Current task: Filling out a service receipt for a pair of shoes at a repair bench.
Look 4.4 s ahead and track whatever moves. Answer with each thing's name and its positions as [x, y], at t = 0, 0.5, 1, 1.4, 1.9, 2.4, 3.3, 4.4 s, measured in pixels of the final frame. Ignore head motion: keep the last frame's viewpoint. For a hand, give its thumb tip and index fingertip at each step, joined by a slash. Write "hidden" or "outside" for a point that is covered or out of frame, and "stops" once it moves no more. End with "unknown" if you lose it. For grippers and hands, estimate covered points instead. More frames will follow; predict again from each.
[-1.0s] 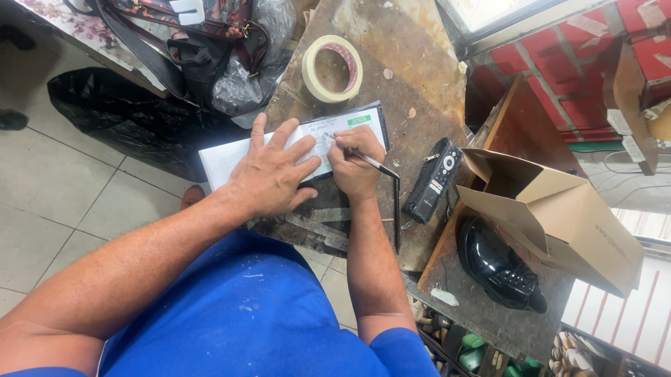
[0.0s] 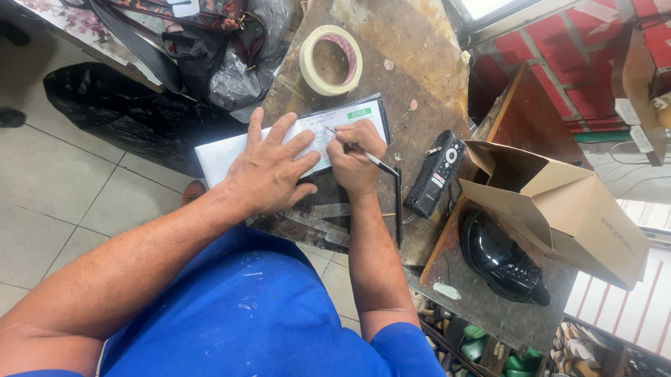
right hand: [337, 137]/[337, 138] [338, 136]/[339, 137] [342, 137]/[342, 138] [341, 137]/[342, 138] [344, 135]/[346, 136] [344, 135]/[345, 137] [351, 135]/[352, 136] [355, 133]/[353, 139]

